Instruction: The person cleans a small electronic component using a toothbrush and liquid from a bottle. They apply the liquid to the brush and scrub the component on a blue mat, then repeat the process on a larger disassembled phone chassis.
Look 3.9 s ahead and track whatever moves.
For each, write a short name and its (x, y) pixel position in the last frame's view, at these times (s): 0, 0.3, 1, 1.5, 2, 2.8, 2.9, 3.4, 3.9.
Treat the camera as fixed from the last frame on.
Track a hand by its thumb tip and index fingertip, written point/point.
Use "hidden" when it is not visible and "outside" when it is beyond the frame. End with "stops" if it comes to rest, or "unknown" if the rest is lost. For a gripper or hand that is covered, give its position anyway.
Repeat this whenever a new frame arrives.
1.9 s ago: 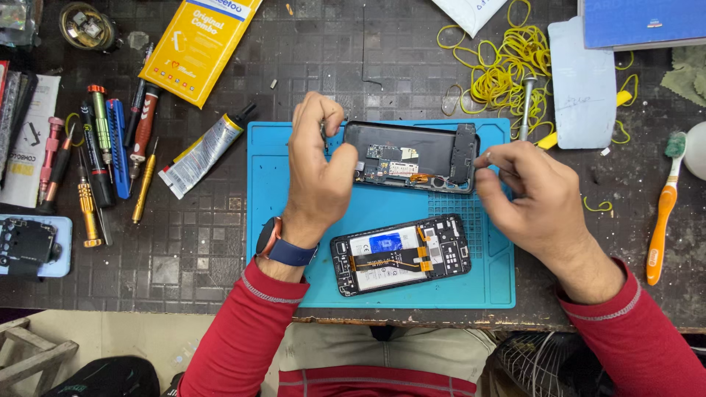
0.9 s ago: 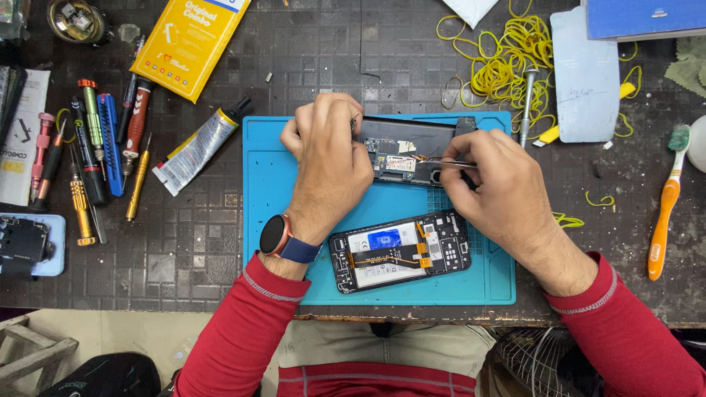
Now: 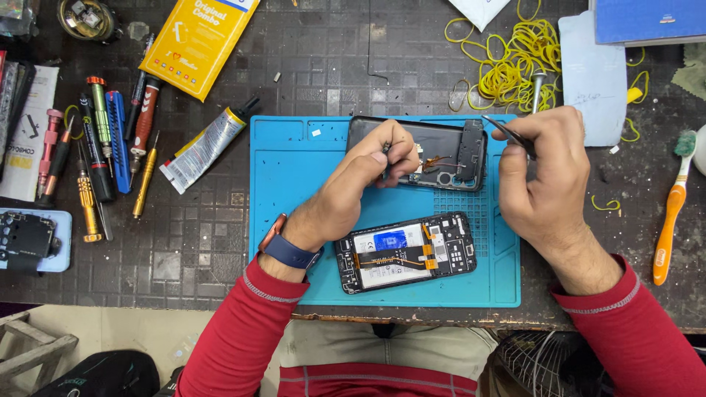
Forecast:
small blue circuit board: (385, 154) (392, 158) (428, 212) (434, 214) (432, 215) (432, 227) stops
metal tweezers: (511, 135) (518, 138) (520, 160) (521, 156) (509, 169) (496, 161) (493, 163) (487, 169) (486, 164)
left hand: (381, 159)/(388, 165) (399, 152)/(404, 148) (422, 218)/(431, 199) (422, 216)/(449, 189) (421, 226)/(450, 190) (418, 232)/(445, 200) (418, 233)/(448, 202) (416, 232)/(446, 201) (418, 232)/(446, 207)
right hand: (515, 141)/(509, 137) (520, 139)/(513, 127) (500, 178)/(499, 156) (488, 177)/(505, 151) (475, 193)/(490, 167) (472, 189)/(472, 159) (471, 191)/(471, 163) (463, 199)/(464, 171) (461, 198)/(462, 168)

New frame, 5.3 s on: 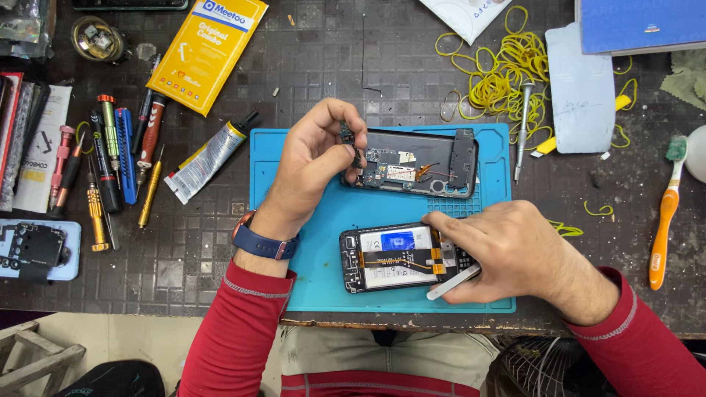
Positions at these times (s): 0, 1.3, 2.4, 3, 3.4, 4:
small blue circuit board: (351, 143) (400, 250) (406, 268) (396, 268) stops
metal tweezers: (455, 282) (640, 78) (585, 119) (582, 151) (553, 209) (553, 209)
phone display frame with orange flex cable: (406, 257) (584, 64) (581, 73) stops
orange and white toothbrush: (666, 210) (666, 210) (666, 210) (666, 210) (666, 210) (404, 249)
left hand: (353, 150)/(357, 130) (386, 263)/(414, 236) (403, 285)/(407, 264) (388, 225)/(392, 243) (375, 205)/(384, 222) (412, 267)/(395, 252)
right hand: (438, 287)/(428, 214) (574, 102)/(611, 103) (575, 112)/(595, 108) (564, 165)/(584, 169) (630, 258)/(673, 249) (429, 290)/(434, 266)

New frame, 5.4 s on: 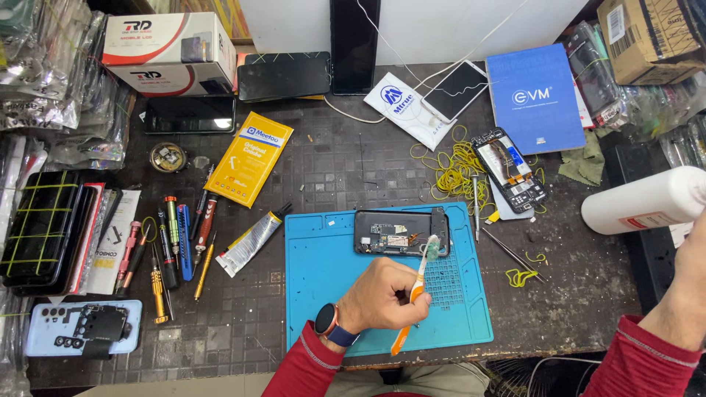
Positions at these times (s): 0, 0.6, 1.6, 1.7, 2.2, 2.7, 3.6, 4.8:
orange and white toothbrush: (416, 292) (436, 297) (477, 396) (480, 393) (459, 393) (449, 381) (436, 371) (428, 370)
white plastic bottle with red label: (649, 202) (649, 202) (638, 244) (625, 264) (549, 282) (543, 276) (533, 273) (524, 276)
left hand: (427, 301)/(409, 307) (419, 287)/(402, 299) (434, 359)/(412, 377) (433, 357)/(409, 376) (433, 361)/(412, 378) (433, 362)/(414, 375) stops
right hand: (682, 194)/(685, 188) (620, 272)/(643, 266) (597, 253)/(659, 233) (561, 266)/(628, 249) (503, 283)/(499, 278) (496, 279)/(488, 278) (515, 282)/(492, 275) (518, 286)/(494, 276)

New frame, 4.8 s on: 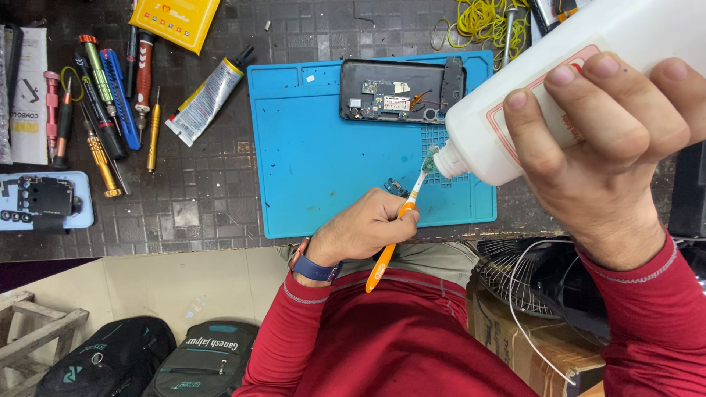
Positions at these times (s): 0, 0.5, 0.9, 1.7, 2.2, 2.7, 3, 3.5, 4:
white plastic bottle with red label: (590, 75) (587, 74) (585, 77) (582, 80) (582, 80) (582, 72) (652, 42) (687, 41) outside
right hand: (541, 129)/(515, 110) (537, 131)/(515, 108) (538, 132)/(513, 111) (539, 133)/(512, 112) (536, 137)/(512, 115) (524, 132)/(579, 83) (622, 82)/(663, 53) (655, 82)/(682, 75) (682, 102)/(701, 88)

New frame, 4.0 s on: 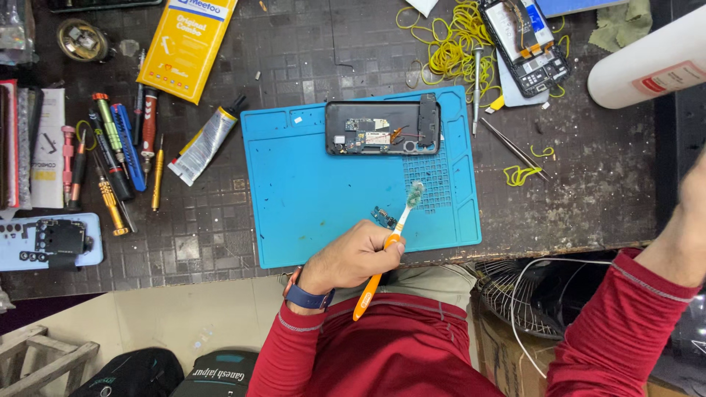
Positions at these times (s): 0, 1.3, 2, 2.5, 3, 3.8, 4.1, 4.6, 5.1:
orange and white toothbrush: (389, 247) (393, 240) (453, 243) (439, 244) (420, 242) (420, 238) (422, 246) (410, 238) (415, 251)
left hand: (404, 250)/(383, 264) (408, 239)/(389, 258) (390, 238)/(388, 207) (364, 220)/(372, 211) (370, 207)/(368, 198) (369, 201)/(355, 194) stops

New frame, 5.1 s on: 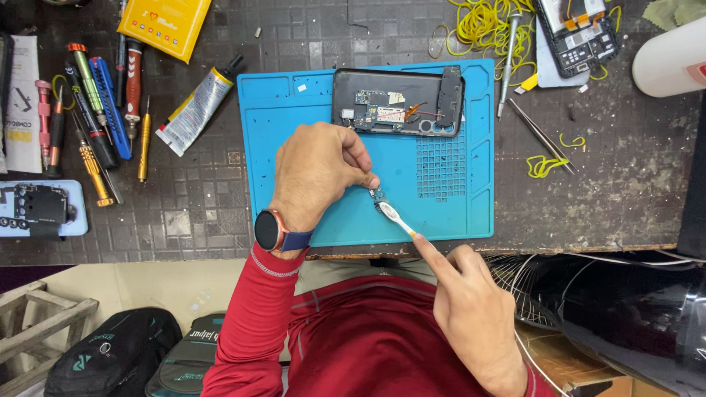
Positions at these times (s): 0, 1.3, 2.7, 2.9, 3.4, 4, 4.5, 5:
orange and white toothbrush: (419, 240) (420, 239) (435, 247) (412, 235) (402, 228) (401, 232) (444, 243) (460, 236)
left hand: (377, 183)/(363, 169) (375, 183)/(363, 170) (376, 182)/(361, 173) (376, 183)/(362, 173) (376, 186)/(361, 172) (374, 192)/(360, 170) (377, 187)/(367, 178) (387, 219)/(344, 181)
right hand: (442, 272)/(416, 229) (441, 273)/(418, 229) (455, 291)/(435, 245) (436, 276)/(413, 233) (427, 274)/(403, 229) (424, 274)/(402, 228) (459, 281)/(447, 241) (468, 269)/(464, 231)

